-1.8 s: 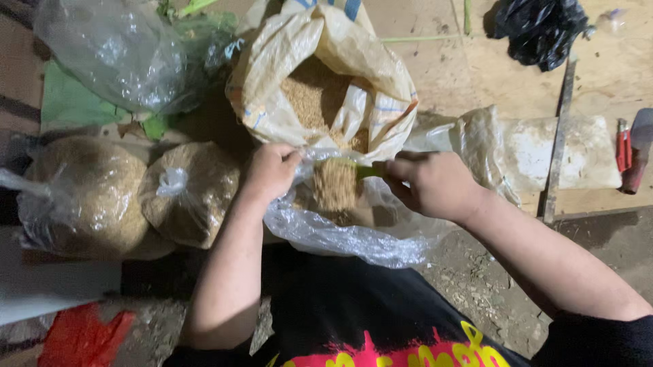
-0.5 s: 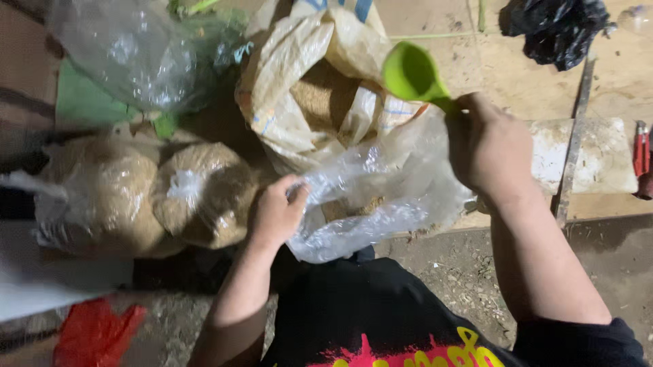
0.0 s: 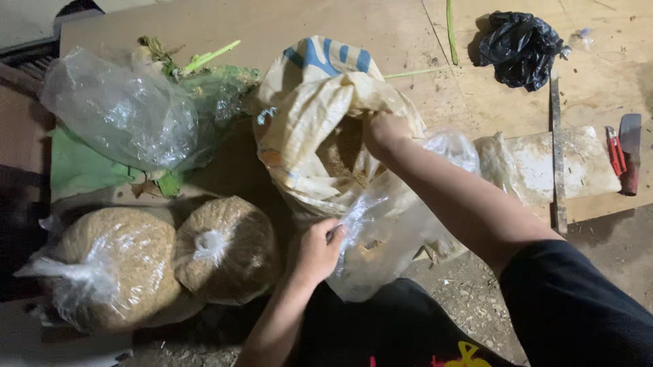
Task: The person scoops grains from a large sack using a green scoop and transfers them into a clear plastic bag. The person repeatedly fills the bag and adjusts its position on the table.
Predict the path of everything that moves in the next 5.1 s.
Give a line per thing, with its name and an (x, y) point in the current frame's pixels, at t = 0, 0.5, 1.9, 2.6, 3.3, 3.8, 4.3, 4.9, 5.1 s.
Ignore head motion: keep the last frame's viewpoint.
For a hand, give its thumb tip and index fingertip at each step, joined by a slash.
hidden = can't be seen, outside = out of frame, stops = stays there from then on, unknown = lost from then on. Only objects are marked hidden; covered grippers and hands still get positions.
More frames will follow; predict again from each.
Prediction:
green plastic scoop: (364, 147) (343, 155) (391, 199) (346, 142) (336, 150) (330, 154) (334, 146) (399, 170) (400, 195)
open clear plastic bag: (388, 226) (386, 230) (391, 221) (383, 231) (389, 235) (398, 237) (401, 233) (406, 225) (400, 219)
left hand: (344, 229)/(342, 227) (341, 217)/(345, 213) (337, 193)/(334, 198) (347, 209)/(342, 204) (348, 213)/(343, 212) (357, 211)/(353, 205) (354, 207)/(352, 200) (348, 192)/(346, 195) (351, 186)/(348, 185)
right hand: (367, 117)/(376, 134) (356, 173)/(358, 169) (433, 195)/(422, 187) (366, 144)/(369, 148) (357, 113)/(356, 107) (341, 164)/(341, 164) (367, 152)/(353, 145) (427, 170)/(411, 169) (445, 192)/(422, 183)

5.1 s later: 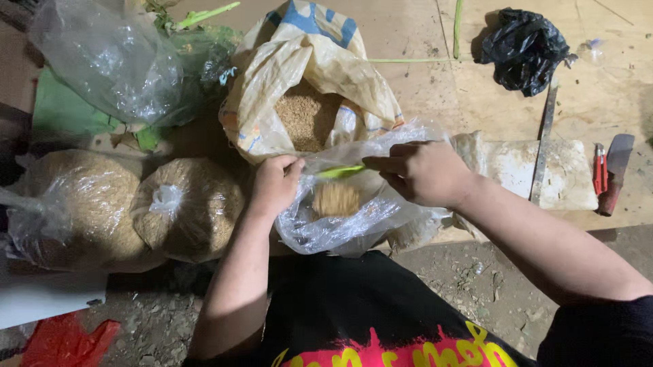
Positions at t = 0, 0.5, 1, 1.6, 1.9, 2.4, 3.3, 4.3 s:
green plastic scoop: (343, 171) (312, 111) (315, 123) (311, 128) (322, 121) (346, 178) (410, 150) (311, 111)
open clear plastic bag: (349, 199) (344, 211) (334, 214) (346, 226) (344, 216) (350, 200) (343, 191) (347, 216)
left hand: (303, 159)/(303, 159) (300, 189)/(293, 176) (295, 186)/(299, 177) (297, 196)/(302, 188) (288, 188)/(289, 187) (291, 170)/(288, 181) (264, 197)/(280, 192) (303, 207)/(295, 185)
right hand: (386, 174)/(366, 162) (333, 117)/(334, 112) (327, 144)/(329, 140) (330, 138)/(330, 134) (345, 128)/(348, 130) (386, 189)/(373, 175) (404, 194)/(396, 190) (338, 123)/(326, 117)

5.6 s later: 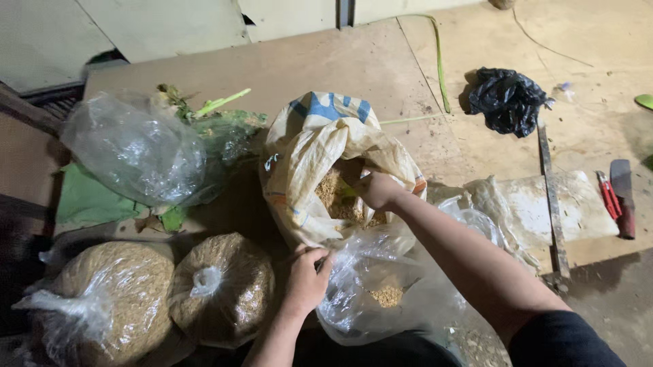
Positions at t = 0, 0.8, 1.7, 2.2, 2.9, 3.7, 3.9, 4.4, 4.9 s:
green plastic scoop: (343, 191) (383, 213) (413, 229) (365, 190) (336, 207) (383, 195) (405, 236) (460, 221) (477, 173)
open clear plastic bag: (390, 285) (397, 275) (400, 278) (397, 284) (378, 286) (402, 281) (397, 274) (394, 267) (398, 283)
left hand: (333, 257)/(328, 253) (339, 252)/(334, 250) (353, 286)/(326, 265) (351, 295)/(341, 275) (330, 265)/(334, 260) (360, 256)/(349, 239) (351, 245)/(351, 238) (317, 270)/(295, 263) (307, 291)/(287, 290)
right hand: (357, 191)/(354, 191) (430, 212)/(408, 212) (455, 236)/(442, 224) (391, 196)/(385, 187) (344, 216)/(342, 205) (420, 207)/(404, 203) (443, 249)/(424, 238) (482, 249)/(482, 237) (507, 202)/(497, 197)

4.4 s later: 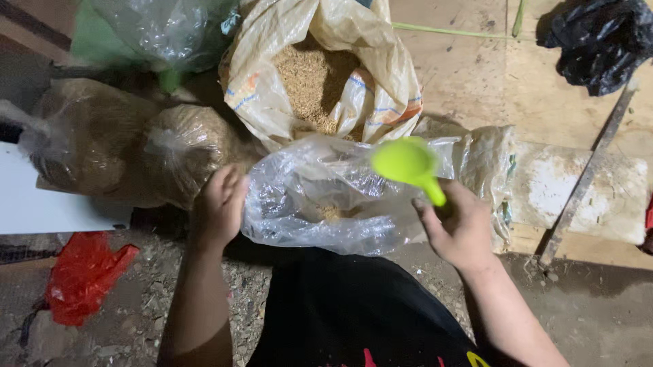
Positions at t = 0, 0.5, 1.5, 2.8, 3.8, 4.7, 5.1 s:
green plastic scoop: (410, 168) (460, 118) hidden (339, 95) (355, 134) (330, 119) (323, 115)
open clear plastic bag: (335, 198) (341, 216) (341, 216) (351, 221) (349, 210) (319, 207) (319, 207)
left hand: (242, 173)/(232, 162) (241, 192)/(233, 188) (277, 158)/(271, 132) (308, 181)/(295, 166) (298, 166)/(296, 160) (301, 167)/(275, 143) (285, 162)/(264, 147)
right hand: (420, 204)/(428, 192) (478, 161)/(473, 154) (351, 98)/(352, 95) (367, 113)/(359, 107) (398, 159)/(389, 141) (319, 156)/(316, 144) (346, 124)/(331, 125)

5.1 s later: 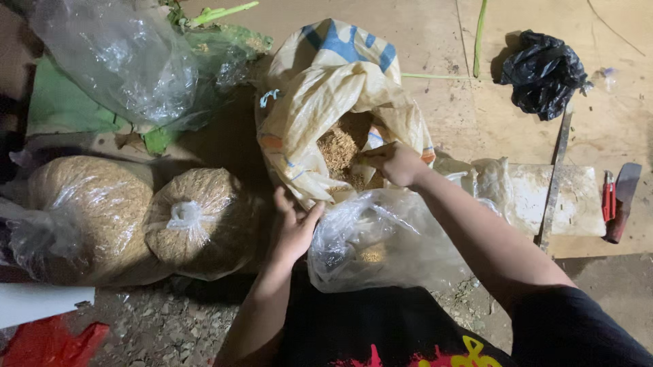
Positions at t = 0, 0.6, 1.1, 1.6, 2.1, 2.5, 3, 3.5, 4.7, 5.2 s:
green plastic scoop: (345, 155) (396, 173) (433, 198) (398, 151) (338, 139) (336, 172) (348, 154) (389, 167) (412, 178) (450, 159)
open clear plastic bag: (386, 245) (400, 238) (405, 237) (400, 249) (385, 254) (385, 254) (385, 254) (397, 243) (385, 255) (441, 267)
left hand: (317, 206)/(282, 190) (336, 210)/(334, 217) (345, 212)/(338, 205) (313, 222)/(305, 214) (311, 212)/(279, 198) (313, 205)/(296, 179) (318, 214)/(309, 219) (341, 219)/(341, 217) (295, 263)/(288, 241) (300, 245)/(290, 221)
right hand: (370, 162)/(353, 163) (439, 181)/(421, 178) (469, 220)/(459, 203) (433, 168)/(420, 155) (356, 160)/(358, 157) (341, 179)/(343, 170) (364, 166)/(356, 153) (438, 179)/(421, 175) (426, 216)/(432, 207) (471, 197)/(474, 177)

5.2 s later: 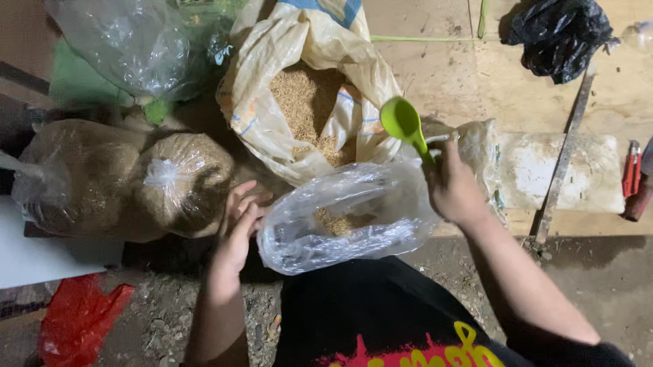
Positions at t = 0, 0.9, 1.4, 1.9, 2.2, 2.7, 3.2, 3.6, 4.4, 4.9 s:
green plastic scoop: (405, 124) (362, 113) (390, 102) outside (396, 10) (370, 71) (334, 79) (331, 104) (320, 100) (336, 105)
open clear plastic bag: (349, 214) (287, 202) (287, 202) (287, 202) (287, 202) (287, 202) (287, 202) (287, 202) (287, 202) (346, 204)
large woven grain sack: (308, 90) (296, 84) (315, 94) (312, 80) (309, 80) (311, 90) (297, 85) (315, 97) (316, 91) (316, 91)
left hand: (255, 204)/(254, 184) (256, 232)/(281, 184) (290, 186)/(309, 172) (289, 169)/(311, 158) (296, 171)/(304, 175) (306, 190)/(303, 142) (283, 191)/(277, 188) (284, 155)/(243, 122) (285, 176)/(278, 161) (300, 174)/(302, 176)
right hand: (424, 163)/(431, 144) (378, 134)/(391, 136) (391, 143)/(396, 133) (407, 55)/(408, 31) (410, 68)/(413, 45) (390, 102)/(408, 92) (346, 75)/(357, 98) (336, 116)/(339, 109) (341, 110)/(343, 103) (375, 115)/(363, 110)

